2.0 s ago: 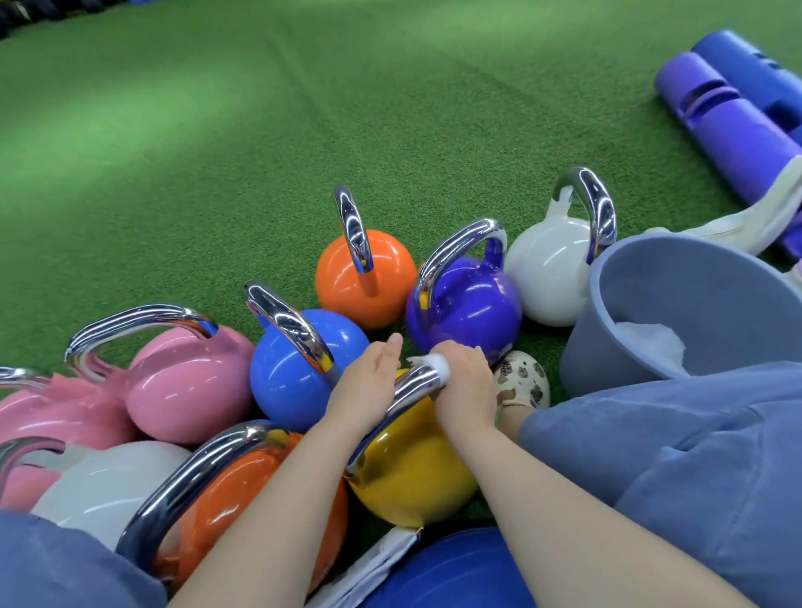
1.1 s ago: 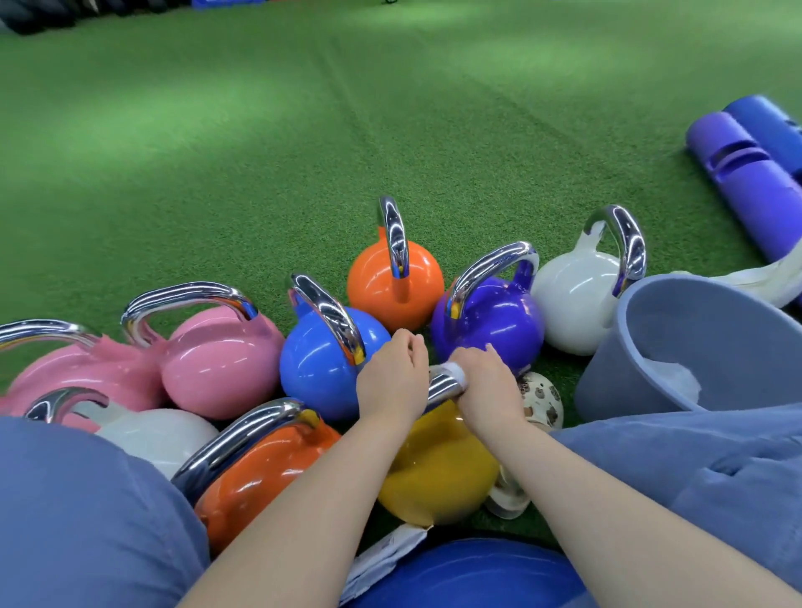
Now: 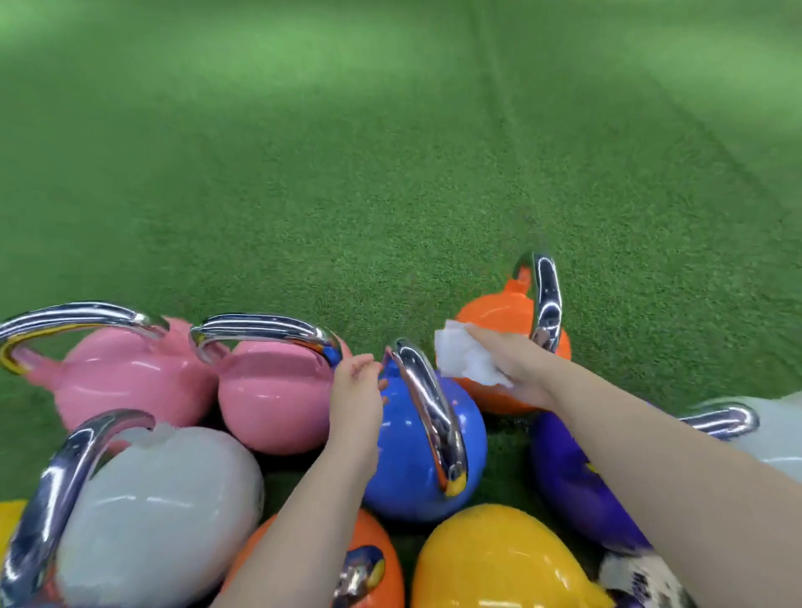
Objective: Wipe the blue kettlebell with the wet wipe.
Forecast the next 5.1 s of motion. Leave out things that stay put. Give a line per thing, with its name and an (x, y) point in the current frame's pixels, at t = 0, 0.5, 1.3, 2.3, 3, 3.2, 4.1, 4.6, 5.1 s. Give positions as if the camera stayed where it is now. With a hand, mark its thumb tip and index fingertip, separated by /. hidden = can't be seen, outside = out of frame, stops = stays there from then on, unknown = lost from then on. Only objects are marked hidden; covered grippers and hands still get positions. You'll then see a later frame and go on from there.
white wet wipe: (467, 355) (465, 370) (475, 501) (455, 493) (453, 439) (447, 420) (457, 508) (424, 511) (459, 500)
left hand: (369, 362)/(377, 355) (363, 395)/(361, 372) (427, 499)/(432, 484) (458, 508)/(469, 505) (441, 422)/(465, 448) (440, 401)/(441, 402) (374, 472)/(380, 462) (455, 548)/(465, 552) (452, 520)/(461, 500)
right hand: (464, 328)/(450, 342) (461, 369)/(459, 357) (477, 468)/(479, 485) (458, 500)/(446, 482) (441, 417)/(423, 437) (435, 393)/(416, 413) (449, 492)/(454, 467) (424, 517)/(451, 479) (473, 480)/(469, 480)

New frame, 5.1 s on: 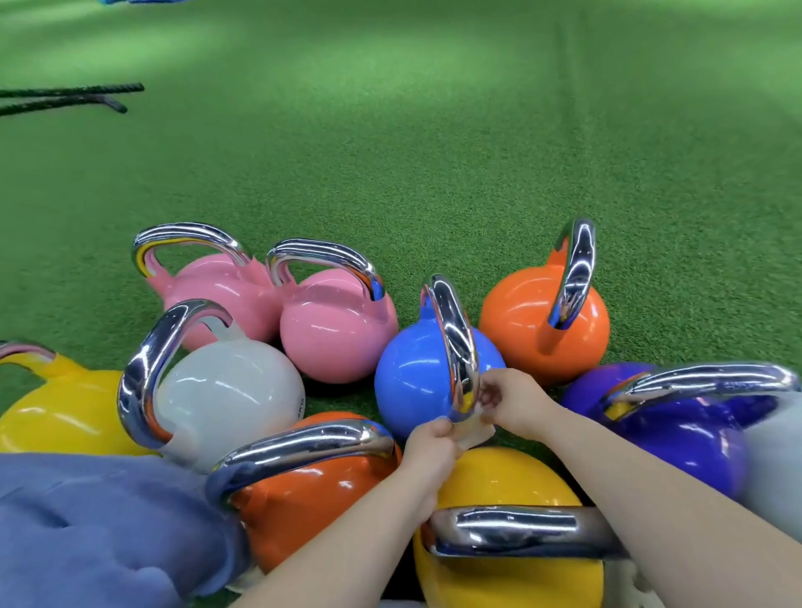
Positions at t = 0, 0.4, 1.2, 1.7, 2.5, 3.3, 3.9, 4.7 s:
white wet wipe: (472, 430) (464, 424) (480, 422) (470, 422) (460, 408) (479, 371) (462, 389) (466, 388)
left hand: (464, 446)/(475, 433) (447, 435)/(453, 398) (492, 418)/(460, 384) (469, 422)/(437, 391) (454, 394)/(437, 366) (447, 365)/(444, 366) (464, 399)/(466, 397) (448, 382)/(460, 398)
right hand: (489, 416)/(483, 409) (468, 424)/(498, 395) (490, 404)/(493, 382) (473, 380)/(485, 385) (480, 388)/(481, 399) (529, 365)/(534, 352) (483, 397)/(464, 410) (456, 394)/(479, 398)

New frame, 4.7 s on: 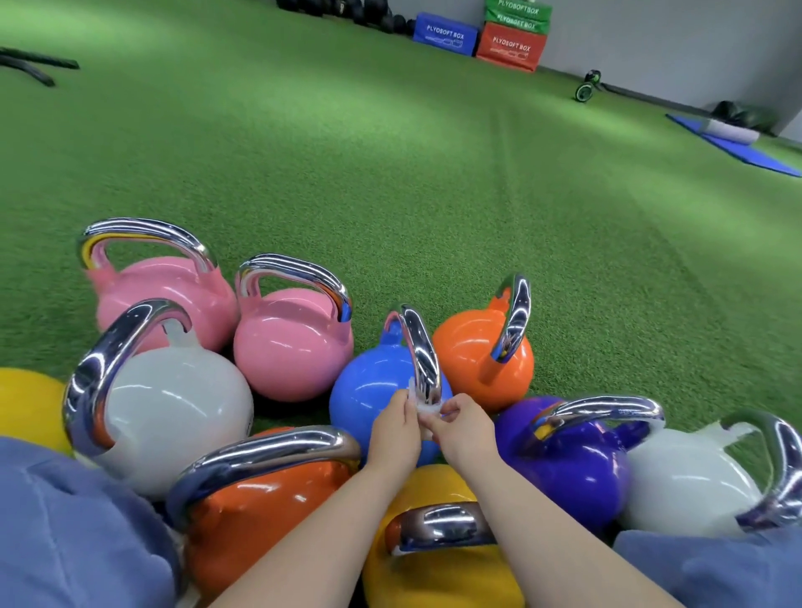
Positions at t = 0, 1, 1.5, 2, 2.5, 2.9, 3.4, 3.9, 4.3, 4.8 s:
white wet wipe: (427, 406) (428, 416) (434, 380) (430, 380) (436, 351) (417, 316) (401, 314) (414, 311) (397, 312) (392, 336)
left hand: (411, 400)/(421, 415) (431, 404)/(438, 396) (423, 353)/(435, 361) (431, 368)/(435, 385) (422, 336)/(430, 341) (403, 306)/(430, 309) (368, 327)/(365, 303) (417, 310)/(405, 317) (389, 322)/(387, 325) (394, 345)/(388, 349)
right hand: (418, 411)/(439, 415) (432, 395)/(431, 392) (437, 355)/(430, 375) (435, 382)/(430, 394) (429, 332)/(428, 350) (403, 309)/(425, 316) (400, 310)/(415, 315) (418, 303)/(412, 301) (405, 307)/(395, 308) (414, 313)/(395, 323)

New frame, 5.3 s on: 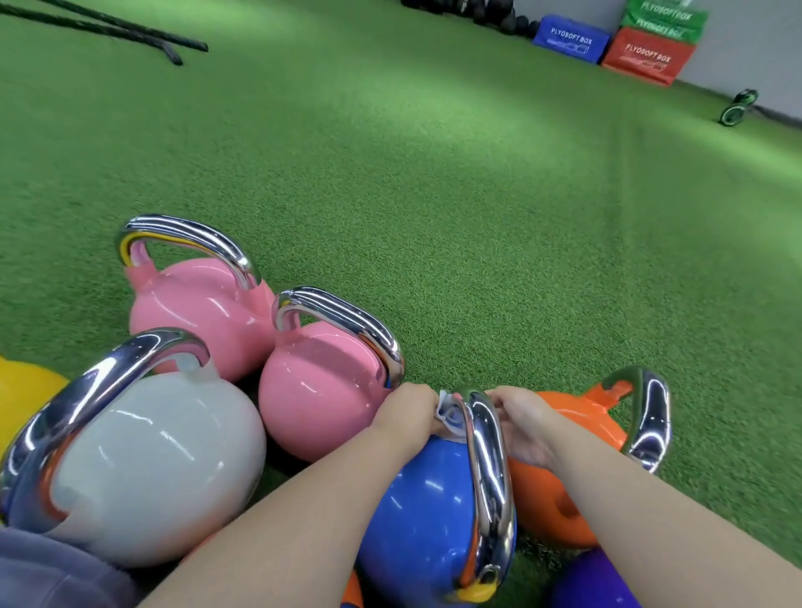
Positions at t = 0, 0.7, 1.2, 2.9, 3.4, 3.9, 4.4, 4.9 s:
white wet wipe: (450, 415) (452, 417) (448, 427) (449, 398) (444, 397) (441, 391) (437, 400) (469, 389)
left hand: (439, 422)/(427, 427) (456, 428)/(444, 426) (442, 426)/(425, 433) (434, 370)/(440, 402) (430, 367)/(423, 389) (427, 365)/(430, 384) (439, 372)/(440, 409) (470, 342)/(482, 396)
right hand: (487, 409)/(466, 417) (480, 423)/(459, 425) (469, 419)/(454, 428) (461, 426)/(460, 427) (445, 443)/(450, 430) (439, 428)/(446, 426) (441, 435)/(445, 430) (480, 410)/(462, 404)

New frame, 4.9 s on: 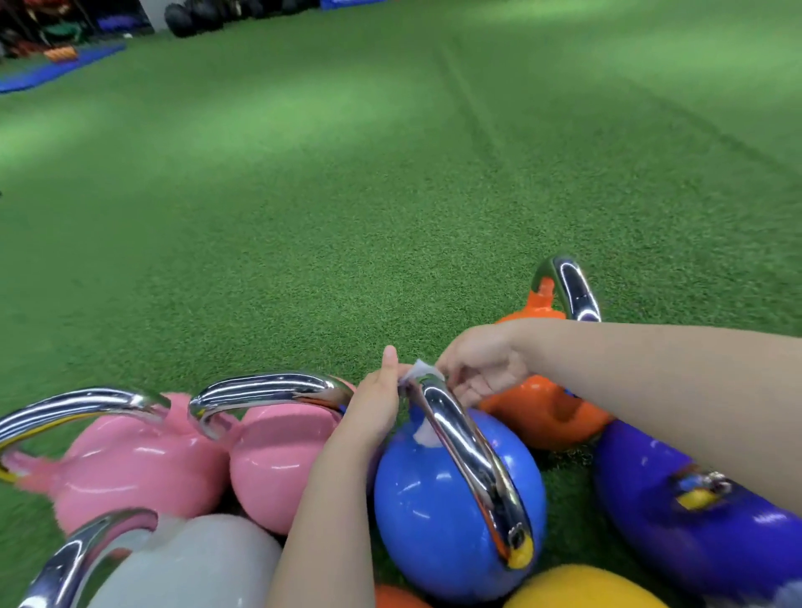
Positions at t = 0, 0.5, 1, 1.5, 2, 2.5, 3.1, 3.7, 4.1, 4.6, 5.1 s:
white wet wipe: (422, 375) (413, 374) (416, 399) (412, 385) (439, 418) (421, 387) (446, 425) (433, 402) (481, 480) (467, 442) (548, 524)
left hand: (395, 336)/(438, 372) (376, 337)/(398, 354) (365, 333)/(380, 329) (367, 335)/(381, 330) (352, 339)/(371, 333) (408, 393)/(429, 406) (416, 436)/(434, 394) (414, 427)/(423, 389) (448, 508)/(456, 429) (452, 556)/(457, 458) (464, 546)/(465, 451)
right hand: (444, 386)/(425, 392) (402, 382)/(412, 411) (408, 401)/(416, 413) (403, 387)/(412, 406) (406, 398)/(416, 424) (407, 386)/(410, 410) (422, 389)/(434, 441) (418, 373)/(425, 414) (453, 445)/(455, 474) (453, 413)/(437, 429) (498, 519)/(518, 505)

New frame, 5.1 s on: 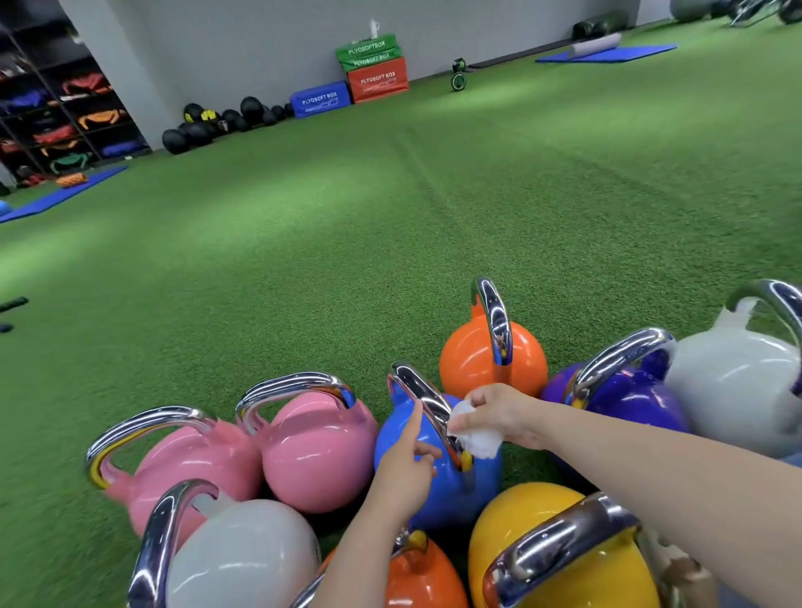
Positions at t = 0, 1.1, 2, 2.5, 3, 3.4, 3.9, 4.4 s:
white wet wipe: (476, 429) (399, 383) (471, 462) (472, 465) (482, 477) (492, 460) (487, 476) (484, 455)
left hand: (428, 455)/(422, 397) (410, 449)/(419, 426) (416, 457)/(437, 460) (421, 467)/(445, 472) (447, 483)/(476, 484) (487, 493)/(494, 480) (481, 525)/(485, 504) (474, 520)/(477, 497)
right hand: (446, 432)/(457, 421) (386, 371)/(399, 369) (441, 468)/(451, 448) (434, 472)/(448, 459) (444, 486)/(466, 459) (479, 466)/(451, 451) (472, 482)/(464, 452) (460, 436)/(464, 440)

